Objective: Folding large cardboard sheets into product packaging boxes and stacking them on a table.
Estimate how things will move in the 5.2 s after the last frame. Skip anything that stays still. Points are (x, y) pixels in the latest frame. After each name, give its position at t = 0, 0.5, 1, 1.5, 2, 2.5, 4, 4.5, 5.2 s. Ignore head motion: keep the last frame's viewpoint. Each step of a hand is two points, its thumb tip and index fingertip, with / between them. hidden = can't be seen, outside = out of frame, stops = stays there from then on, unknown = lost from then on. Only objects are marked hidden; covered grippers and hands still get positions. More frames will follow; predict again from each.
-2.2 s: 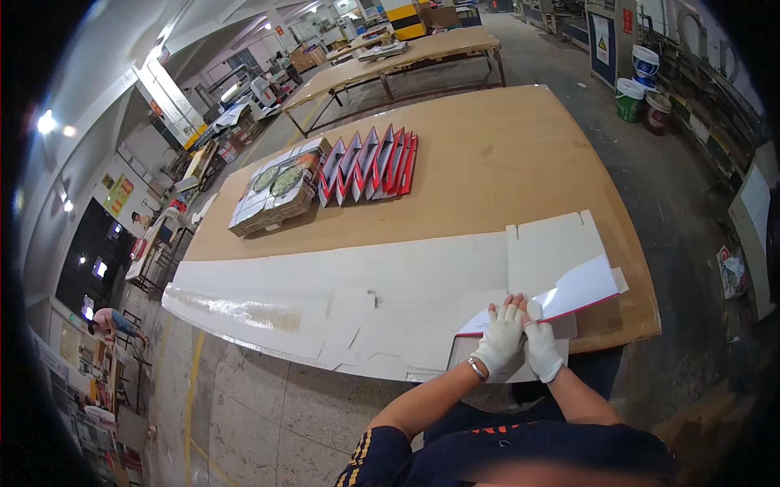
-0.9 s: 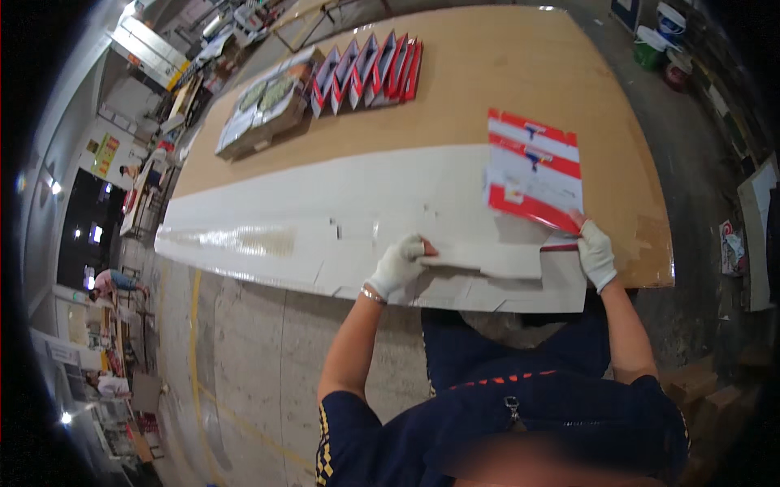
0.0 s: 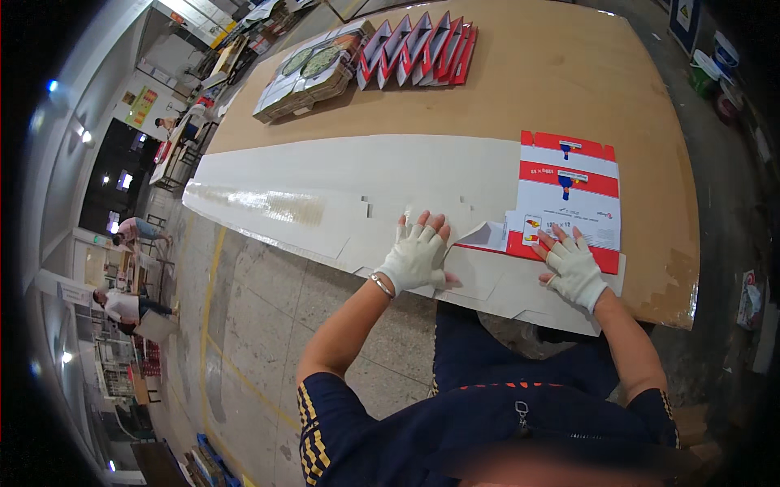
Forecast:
red and white printed cardboard box blank: (536, 217) (535, 213) (544, 209) (562, 210) (564, 208) (563, 206) (477, 54) stops
red and white printed cardboard box blank: hidden hidden hidden hidden hidden hidden (474, 200) (493, 225) (505, 219)
left hand: (452, 274)/(445, 225) (424, 257)/(431, 228) (441, 208)/(436, 206) (496, 260)/(502, 221) (499, 257)/(501, 223) (499, 254)/(493, 217) (495, 272)/(495, 237) (491, 264)/(491, 242) (464, 258)/(474, 235)

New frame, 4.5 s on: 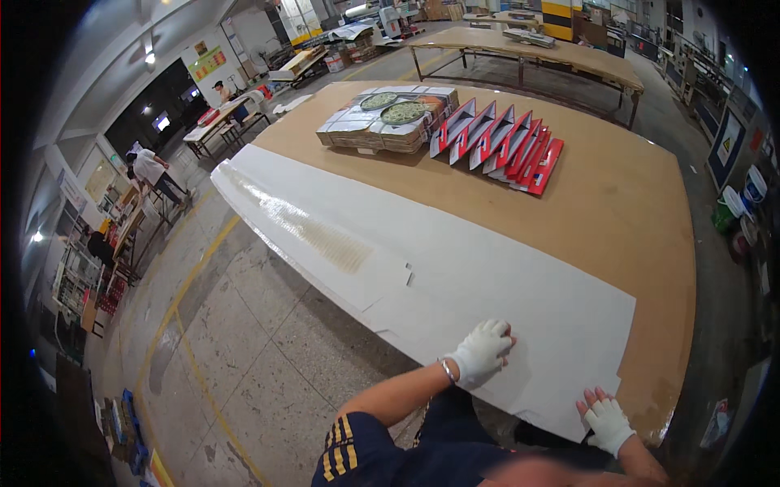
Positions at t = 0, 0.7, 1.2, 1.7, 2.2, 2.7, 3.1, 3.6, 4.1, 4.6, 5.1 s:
red and white printed cardboard box blank: (518, 329) (533, 327) (528, 330) (535, 332) (565, 336) (545, 313) (572, 319) (591, 326) (554, 329) (561, 314) (567, 312)
left hand: (505, 362)/(511, 343) (483, 350)/(498, 333) (526, 392)/(530, 380) (550, 382)/(554, 345) (581, 371)/(587, 348) (569, 384)/(563, 339) (492, 356)/(493, 342) (492, 330)/(493, 325) (486, 354)/(490, 313) (426, 336)/(442, 319) (544, 369)/(570, 347)
right hand: (587, 436)/(583, 406) (620, 407)/(617, 395) (607, 401)/(630, 381) (626, 364)/(633, 354) (596, 363)/(588, 363) (608, 341)/(601, 322) (611, 350)/(613, 329) (618, 379)/(624, 349) (532, 384)/(538, 354) (523, 374)/(528, 348) (516, 365)/(524, 336)

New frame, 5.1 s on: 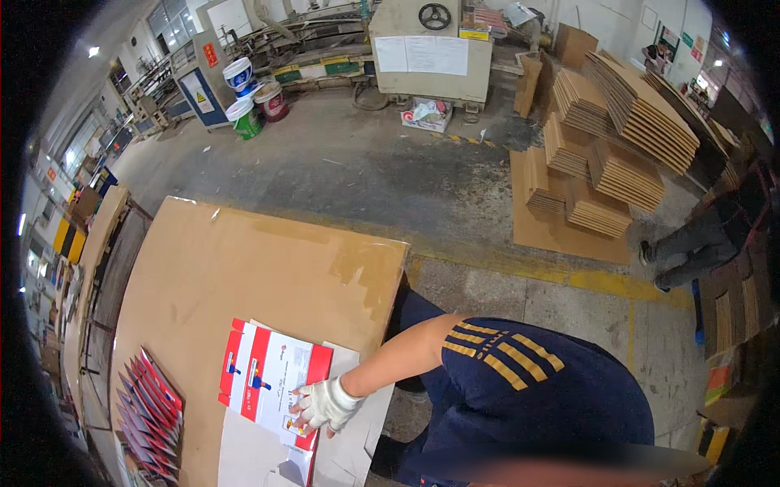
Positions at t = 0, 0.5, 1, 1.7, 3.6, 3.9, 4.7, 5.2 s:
red and white printed cardboard box blank: (273, 392) (277, 391) (284, 385) (284, 382) (161, 376) stops
red and white printed cardboard box blank: hidden hidden hidden hidden (289, 453) (298, 433) (296, 415) (293, 414)
left hand: (320, 433)/(293, 411) (289, 449)/(262, 442) (325, 452)/(287, 444) (324, 446)/(295, 438) (333, 451)/(309, 449) (328, 448)/(312, 447) (333, 458)/(323, 453) (346, 418)/(338, 416)
right hand: (331, 440)/(303, 434) (332, 434)/(314, 426) (326, 410)/(306, 421) (339, 411)/(318, 419) (336, 367)/(295, 368) (383, 328)/(359, 349) (351, 268)/(352, 276) (356, 290)/(348, 272)

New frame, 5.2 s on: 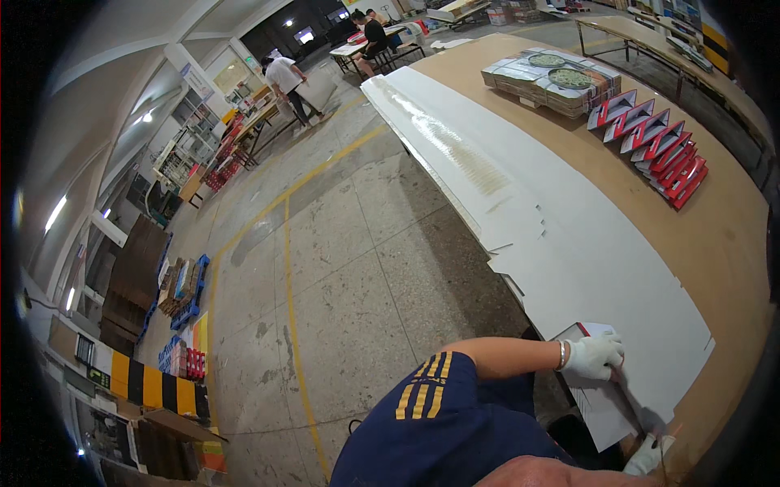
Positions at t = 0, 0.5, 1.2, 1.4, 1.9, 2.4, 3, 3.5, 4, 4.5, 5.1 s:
red and white printed cardboard box blank: (622, 317) (630, 323) (648, 307) (638, 303) (642, 334) (661, 341) (652, 333) (643, 331) (645, 335) (651, 335) (660, 340)
left hand: (603, 381)/(608, 373) (619, 376)/(637, 345) (623, 374)/(633, 360) (615, 392)/(630, 358) (572, 324)/(577, 321) (594, 311)/(592, 309) (547, 319)/(574, 285) (539, 324)/(568, 298) (543, 313)/(567, 297) (562, 282)/(560, 233) (594, 291)/(601, 266)
right hand: (655, 436)/(669, 436) (688, 409)/(701, 403) (646, 375)/(657, 357) (660, 368)/(672, 344) (661, 416)/(674, 389) (649, 414)/(669, 390) (605, 382)/(624, 353) (606, 386)/(625, 354) (608, 382)/(626, 351) (604, 382)/(622, 351) (618, 380)/(626, 355)

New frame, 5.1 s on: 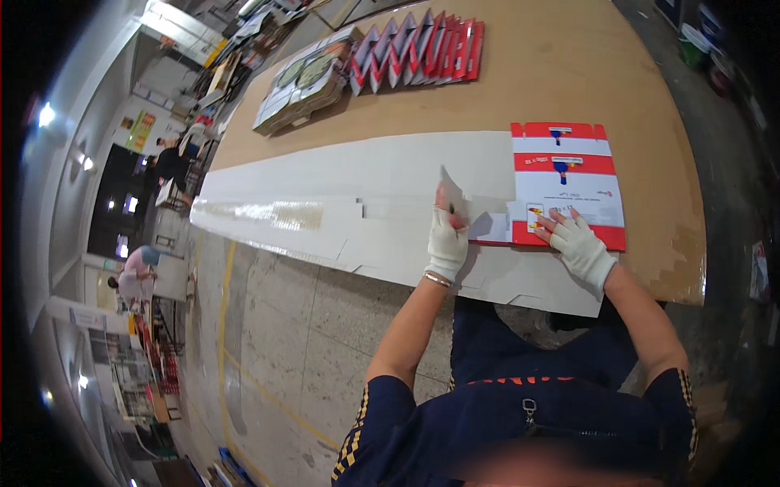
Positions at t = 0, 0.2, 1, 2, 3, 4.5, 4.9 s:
red and white printed cardboard box blank: (548, 197) (559, 191) (559, 193) (576, 168) (476, 51) stops
red and white printed cardboard box blank: hidden hidden hidden hidden (480, 209) (512, 223) (508, 211)
left hand: (461, 213)/(447, 190) (482, 241)/(487, 203) (505, 250)/(505, 215) (560, 231)/(560, 196) (506, 264)/(499, 221) (529, 264)/(524, 255) (548, 258)/(539, 220)
right hand: (556, 250)/(540, 229) (554, 243)/(537, 224) (548, 254)/(534, 234) (594, 250)/(593, 233) (588, 232)/(556, 202) (623, 256)/(640, 227) (632, 219)/(640, 199)

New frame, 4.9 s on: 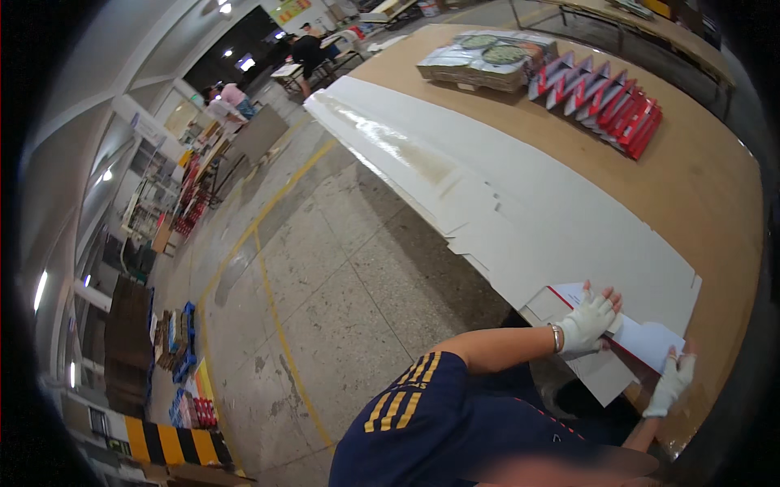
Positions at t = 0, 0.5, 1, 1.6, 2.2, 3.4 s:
red and white printed cardboard box blank: (597, 280) (631, 298) (629, 300) (613, 273) (630, 285) (630, 284)
left hand: (602, 339)/(616, 304) (640, 339)/(650, 316) (647, 342)/(658, 319) (612, 347)/(626, 310) (557, 282)/(561, 280) (531, 268)/(547, 234)
right hand: (675, 354)/(690, 343) (652, 337)/(646, 331) (657, 337)/(659, 324) (661, 327)/(667, 300) (665, 357)/(674, 328) (607, 337)/(622, 307)

